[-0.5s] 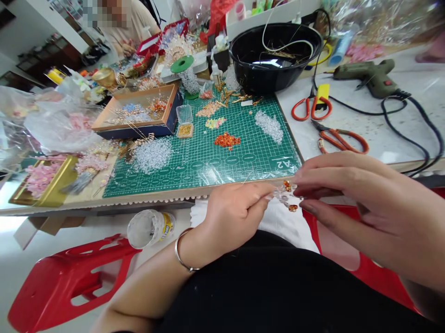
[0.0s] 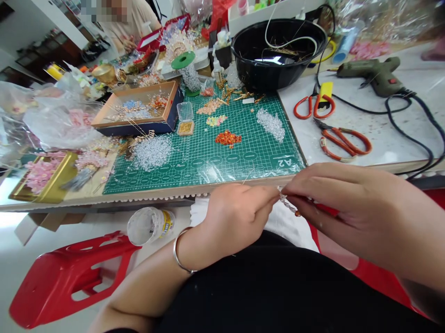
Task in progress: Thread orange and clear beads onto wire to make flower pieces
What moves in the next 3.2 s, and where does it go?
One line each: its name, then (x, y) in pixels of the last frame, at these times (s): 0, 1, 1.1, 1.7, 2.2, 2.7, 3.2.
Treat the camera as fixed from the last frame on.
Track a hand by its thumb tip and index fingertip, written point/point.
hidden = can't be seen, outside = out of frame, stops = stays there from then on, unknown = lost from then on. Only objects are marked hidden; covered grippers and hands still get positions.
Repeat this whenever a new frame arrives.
orange and clear beaded flower piece: (287, 201) (279, 178) (278, 176) (270, 184) (262, 179) (269, 182) (270, 178)
left hand: (275, 199)/(283, 197) (276, 182)/(272, 188) (277, 180)/(274, 188) (278, 180)/(275, 193) (257, 178)/(259, 193) (256, 179)/(261, 187) (257, 178)/(261, 187)

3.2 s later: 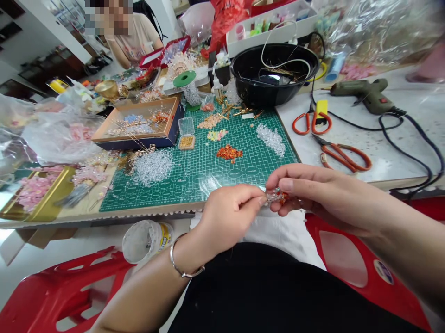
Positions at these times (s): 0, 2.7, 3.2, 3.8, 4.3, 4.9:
orange and clear beaded flower piece: (276, 197) (269, 173) stops
left hand: (264, 199)/(268, 209) (310, 304)/(304, 279) (262, 253)/(258, 254) (196, 149)/(202, 152) (197, 141)/(201, 145) (186, 140)/(188, 146)

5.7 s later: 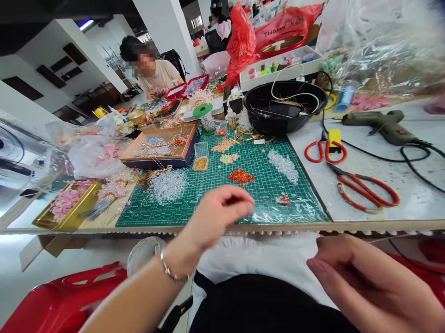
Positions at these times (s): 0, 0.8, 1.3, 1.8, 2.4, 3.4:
thin craft wire: hidden (366, 268) (357, 258) (306, 267) (343, 255) (272, 293)
left hand: (247, 199)/(245, 198) (294, 268)/(287, 260) (295, 272)/(287, 264) (293, 260)/(302, 266) (265, 239)/(271, 239) (275, 204)/(275, 213)
right hand: (306, 262)/(316, 281) (320, 301)/outside (307, 280)/(315, 299) (313, 274)/(315, 286) (349, 272)/(344, 277) outside

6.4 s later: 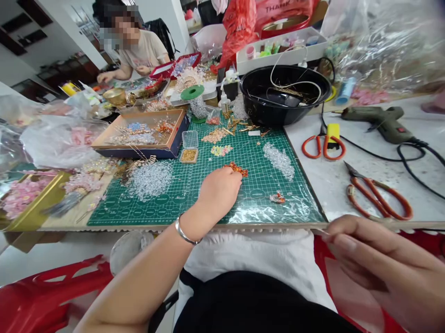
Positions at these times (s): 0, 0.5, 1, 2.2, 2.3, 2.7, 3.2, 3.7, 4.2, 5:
thin craft wire: hidden (306, 231) (340, 240) (325, 279) (324, 280) (325, 281) (329, 282) (331, 282) (323, 272) (338, 273)
left hand: (239, 181)/(239, 185) (233, 181)/(238, 183) (237, 186)/(238, 190) (308, 257)/(314, 257) (309, 258)/(313, 256) (314, 264)/(318, 261) (319, 266)/(322, 260) (320, 269)/(323, 264) (320, 270)/(321, 275) (273, 161)/(272, 169)

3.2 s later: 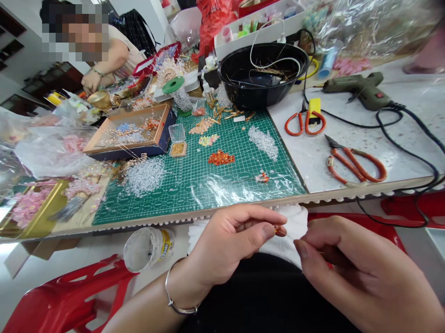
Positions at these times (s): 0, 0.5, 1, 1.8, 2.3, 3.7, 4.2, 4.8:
thin craft wire: (292, 239) (293, 238) (290, 232) (299, 230) (306, 228) (295, 234) hidden hidden
left hand: (280, 225)/(286, 221) (283, 229)/(289, 225) (285, 229)/(287, 235) (256, 143)/(256, 151) (286, 209)/(277, 208) (291, 232)/(285, 234) (255, 145)/(260, 152) (259, 137)/(258, 144)
right hand: (302, 241)/(309, 262) (303, 241)/(307, 261) (285, 232)/(289, 243) (287, 217)/(296, 234) (315, 234)/(323, 247) (294, 234)/(288, 236) (298, 223)/(292, 227) (303, 223)/(306, 240)

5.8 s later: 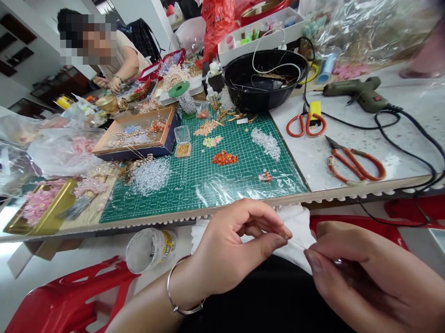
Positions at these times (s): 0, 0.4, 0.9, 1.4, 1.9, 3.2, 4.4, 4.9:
thin craft wire: (299, 245) (297, 243) (303, 241) (297, 230) hidden (303, 245) (295, 233) (277, 224)
left hand: (292, 248)/(284, 231) (292, 236)/(296, 234) (297, 235)/(304, 231) (297, 233)/(300, 221) (262, 145)/(262, 152) (299, 240)/(285, 232) (291, 236)/(284, 238) (239, 215)/(235, 219)
right hand: (312, 262)/(310, 265) (304, 251)/(313, 263) (311, 249)/(323, 267) (305, 235)/(292, 229) (312, 218)/(311, 223) (314, 258)/(313, 263) (291, 239)/(287, 234) (291, 226)/(288, 232)

